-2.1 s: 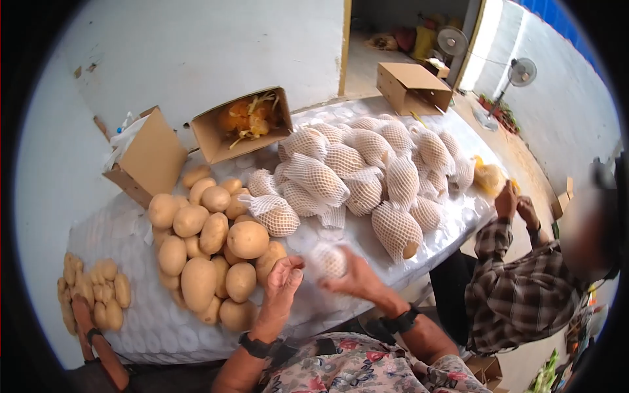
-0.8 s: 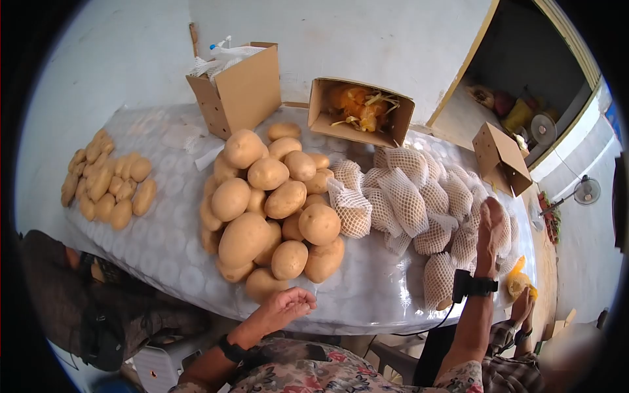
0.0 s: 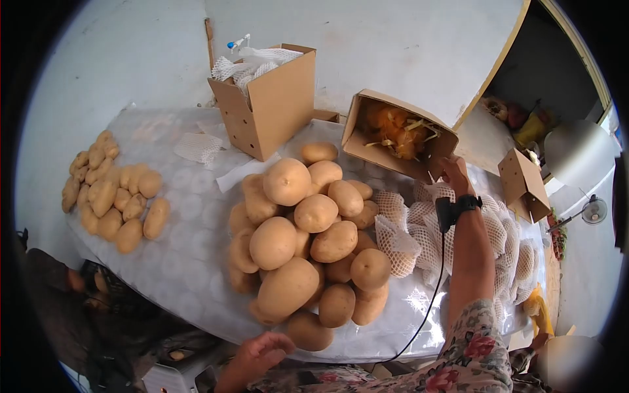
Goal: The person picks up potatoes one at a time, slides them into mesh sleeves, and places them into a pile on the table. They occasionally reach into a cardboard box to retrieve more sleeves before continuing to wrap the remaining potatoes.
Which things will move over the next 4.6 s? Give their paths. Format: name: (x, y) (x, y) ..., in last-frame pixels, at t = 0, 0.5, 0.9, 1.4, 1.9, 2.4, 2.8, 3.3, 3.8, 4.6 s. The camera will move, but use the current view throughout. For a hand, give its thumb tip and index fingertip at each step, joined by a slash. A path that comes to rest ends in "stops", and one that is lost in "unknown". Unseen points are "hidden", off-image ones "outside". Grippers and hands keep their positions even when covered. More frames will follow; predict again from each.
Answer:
cardboard box of yellow mesh bags: (399, 136) (433, 113) (534, 271) outside outside (415, 384) (414, 372) (432, 374) outside outside
left hand: (282, 352)/(289, 346) (295, 346)/(302, 339) (332, 363)/(341, 356) (394, 391)/(398, 380) outside/(413, 389) outside/(403, 387) (394, 387)/(394, 378) (405, 387)/(404, 378) (415, 389)/(415, 382) outside/(405, 386)
right hand: (441, 159)/(439, 165) (467, 166)/(465, 161) (535, 311)/(530, 297) outside outside outside (407, 387)/(404, 387) (407, 386)/(394, 389) outside outside

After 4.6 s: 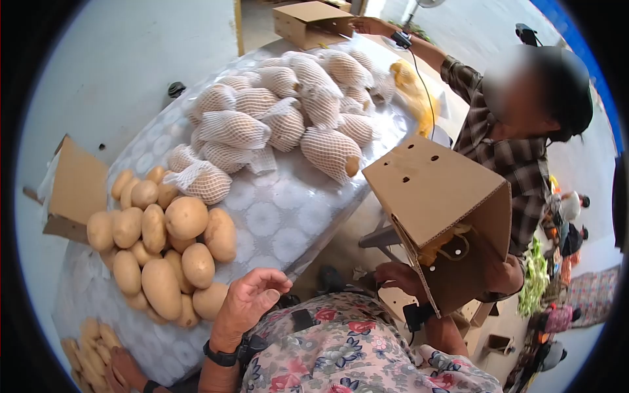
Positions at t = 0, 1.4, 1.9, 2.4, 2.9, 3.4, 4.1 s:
cardboard box of yellow mesh bags: (442, 218) (314, 30) stops
potato in white mesh sleeve: (203, 183) (203, 183) (203, 183) (203, 183) (203, 183) (192, 181) (227, 184)
left hand: (279, 292)/(283, 280) (186, 306)/(193, 294) (196, 299)/(197, 288) (216, 291)/(217, 284) (179, 311)/(181, 303) (185, 319)/(186, 310) (221, 271)/(222, 262)
right hand: (392, 270)/(381, 269) (247, 256)/(242, 246) (238, 229)/(230, 228) (240, 207)/(235, 210) (217, 198)/(190, 181) (213, 201)/(189, 180) (243, 213)/(238, 174)

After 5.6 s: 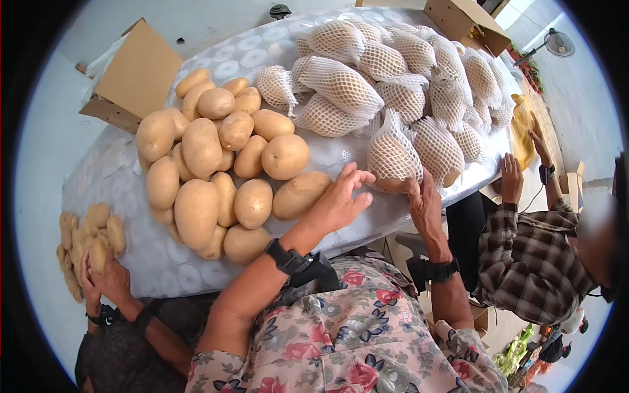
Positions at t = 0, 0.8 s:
right hand: (409, 180)/(420, 167) (421, 174)/(430, 161)

